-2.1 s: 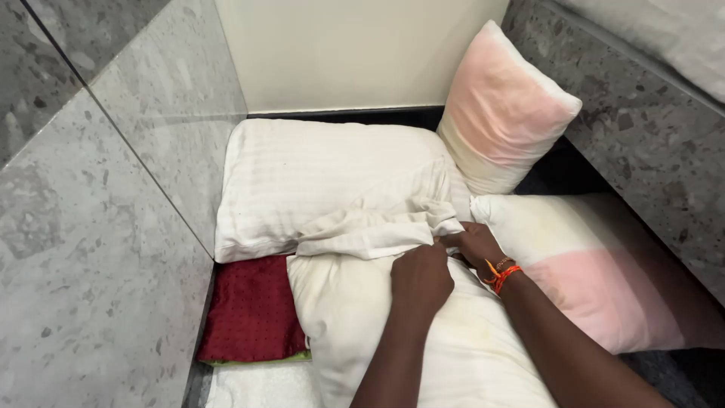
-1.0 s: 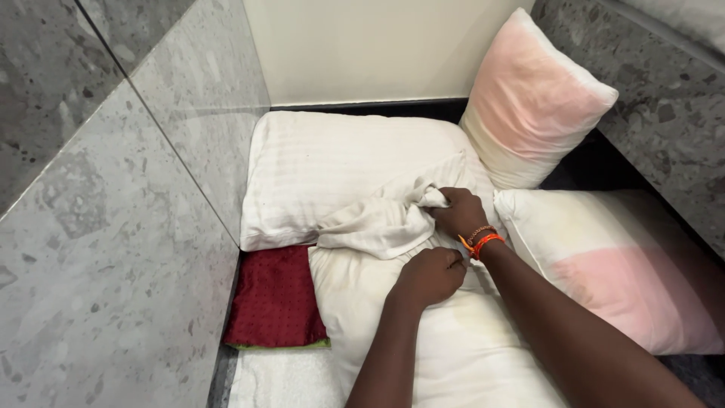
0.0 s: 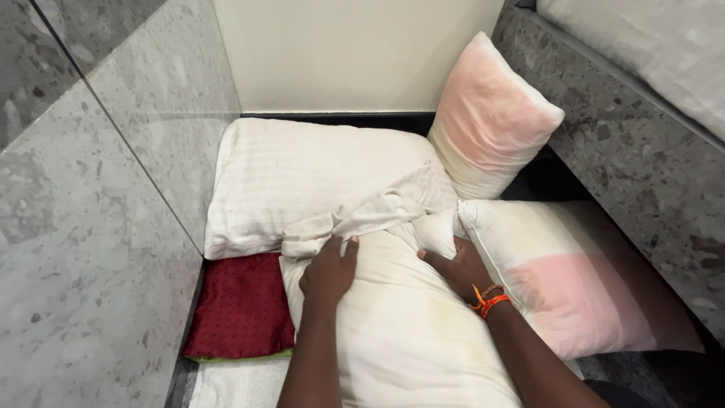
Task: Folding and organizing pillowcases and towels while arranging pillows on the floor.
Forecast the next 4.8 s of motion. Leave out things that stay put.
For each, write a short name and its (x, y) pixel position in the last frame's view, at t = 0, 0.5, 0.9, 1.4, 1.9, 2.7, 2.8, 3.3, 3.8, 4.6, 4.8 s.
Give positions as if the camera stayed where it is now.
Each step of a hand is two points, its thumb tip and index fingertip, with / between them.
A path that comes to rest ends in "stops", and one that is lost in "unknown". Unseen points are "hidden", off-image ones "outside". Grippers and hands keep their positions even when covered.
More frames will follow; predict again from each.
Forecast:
plain white pillow: (408, 329) (417, 312) (423, 305) (469, 267) (478, 206) (562, 150) (552, 149) (578, 160) (577, 143) (564, 150) (567, 148)
off-white pillowcase: (362, 215) (413, 211) stops
left hand: (354, 240)/(338, 238) (312, 237)/(321, 250) (337, 238)/(331, 229) (362, 199)/(349, 198) (435, 273)/(387, 251) (510, 184)/(456, 176) (504, 192)/(455, 188) (486, 224)/(474, 245) (523, 191)/(501, 171) (480, 243)/(466, 256) (501, 236)/(492, 231)
right hand: (419, 254)/(431, 244) (454, 228)/(455, 216) (471, 195)/(477, 207) (502, 228)/(509, 225) (489, 228)/(532, 157) (579, 101)/(580, 60) (553, 125)/(554, 79) (481, 179)/(515, 115) (581, 126)/(603, 98) (470, 196)/(488, 136) (485, 190)/(503, 129)

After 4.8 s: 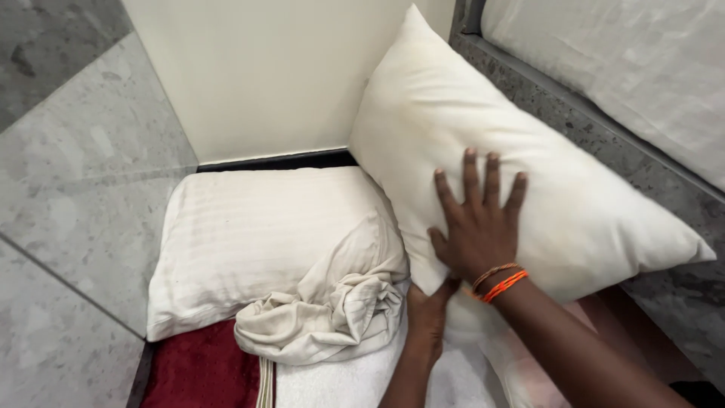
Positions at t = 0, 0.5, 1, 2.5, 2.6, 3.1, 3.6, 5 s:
plain white pillow: (487, 198) (477, 199) (468, 222) stops
off-white pillowcase: (331, 306) (331, 306) (304, 320) (299, 388) outside (308, 398) outside outside
left hand: (458, 276)/(452, 268) (446, 298)/(433, 299) (380, 301)/(382, 307) (233, 286)/(238, 286) (236, 282)/(230, 285) (241, 294)/(238, 298) (270, 276)/(286, 277) (138, 262)/(150, 248)
right hand: (433, 231)/(438, 170) (414, 257)/(428, 193) (377, 289)/(373, 247) (419, 253)/(410, 247) (413, 266)/(423, 242) (417, 254)/(420, 254) (365, 303)/(361, 290) (482, 183)/(457, 163)

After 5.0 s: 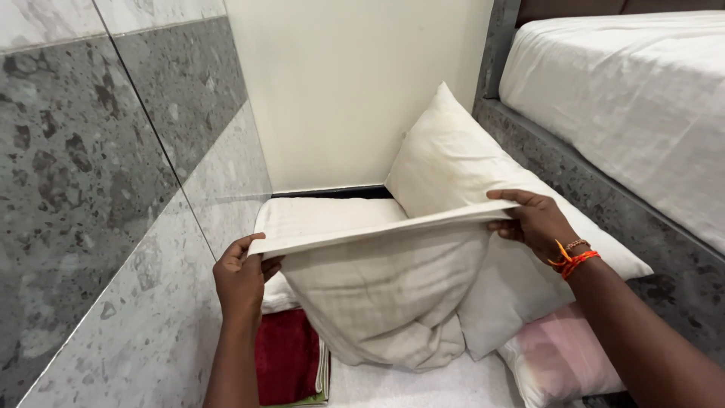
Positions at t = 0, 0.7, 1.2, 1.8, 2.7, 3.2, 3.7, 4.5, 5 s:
off-white pillowcase: (385, 289) (383, 209) (381, 282) (352, 104) (367, 301) (367, 313) (359, 294) (382, 379) (380, 374)
left hand: (259, 246)/(264, 239) (159, 154)/(170, 168) (244, 169)/(247, 173) (166, 90)/(176, 88) (284, 374)/(272, 385) (312, 397)/(300, 406) (295, 336)/(282, 310) (283, 335)/(279, 317) (299, 330)/(293, 316)
right hand: (507, 215)/(488, 199) (559, 109)/(550, 112) (485, 167)/(476, 177) (528, 53)/(509, 52) (503, 345)/(494, 346) (506, 396)/(505, 407) (475, 342)/(479, 304) (451, 309)/(448, 295) (450, 338)/(458, 336)

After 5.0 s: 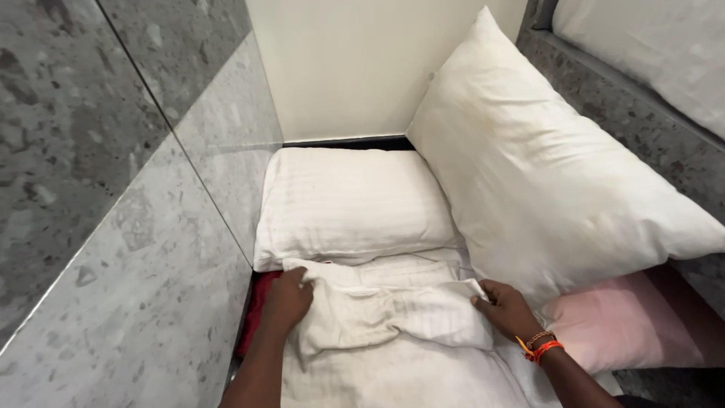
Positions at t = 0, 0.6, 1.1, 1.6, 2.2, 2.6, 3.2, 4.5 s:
off-white pillowcase: (397, 334) (380, 327) (386, 326) (392, 291) (382, 237) (380, 279) (383, 297) (379, 313)
left hand: (313, 286)/(306, 272) (300, 271)/(296, 268) (306, 261)/(308, 258) (285, 221)/(283, 222) (234, 197)/(224, 183) (249, 201)/(241, 200) (288, 248)/(284, 251) (360, 278)/(344, 254)
right hand: (473, 302)/(481, 301) (442, 277)/(458, 271) (434, 268)/(438, 268) (484, 225)/(486, 218) (532, 192)/(533, 178) (514, 202)/(513, 184) (450, 237)/(443, 230) (387, 288)/(394, 258)

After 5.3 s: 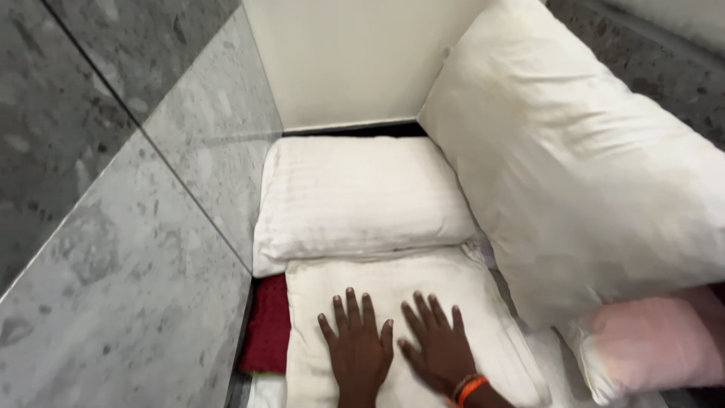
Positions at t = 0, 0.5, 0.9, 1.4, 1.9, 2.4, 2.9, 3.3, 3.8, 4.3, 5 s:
off-white pillowcase: (402, 334) (398, 339) (396, 339) (403, 341) (402, 335) (395, 338) (391, 323) (390, 322) (389, 321) (372, 328) (397, 337)
left hand: (389, 322)/(363, 295) (373, 332)/(346, 301) (340, 326)/(301, 314) (334, 331)/(282, 330) (321, 330)/(297, 324) (307, 320)/(297, 310) (320, 295)/(291, 278) (316, 261)/(288, 248) (319, 250)/(309, 245) (327, 262)/(329, 252) (284, 264)/(286, 255)
right hand: (400, 343)/(406, 303) (379, 405)/(386, 345) (432, 353)/(459, 308) (470, 348)/(515, 306) (473, 348)/(509, 326) (474, 346)/(512, 332) (454, 311)/(457, 268) (449, 260)/(434, 233) (445, 265)/(434, 235) (368, 284)/(356, 248) (467, 267)/(460, 255)

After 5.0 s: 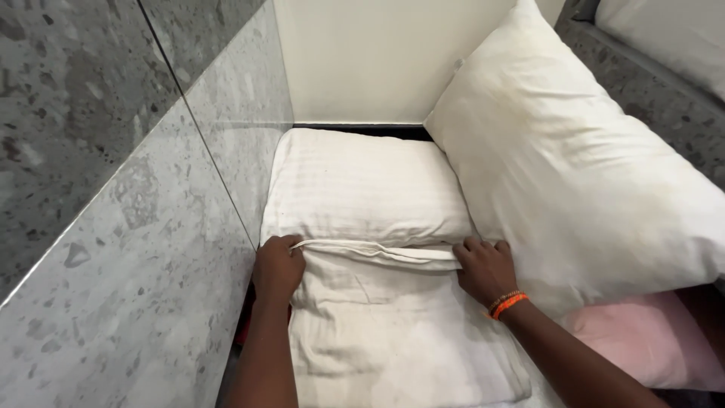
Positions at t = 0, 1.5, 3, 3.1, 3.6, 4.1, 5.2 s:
off-white pillowcase: (397, 326) (402, 358) (401, 318) (399, 318) (400, 327) (398, 329) (393, 330)
left hand: (298, 246)/(299, 238) (315, 326)/(277, 296) (326, 312)/(295, 295) (322, 310)/(297, 303) (309, 318)/(294, 312) (382, 303)/(368, 270) (441, 336)/(417, 298)
right hand: (467, 269)/(461, 257) (487, 348)/(502, 317) (484, 328)/(500, 294) (484, 325)/(496, 304) (494, 331)/(504, 311) (413, 333)/(423, 294) (463, 325)/(507, 296)

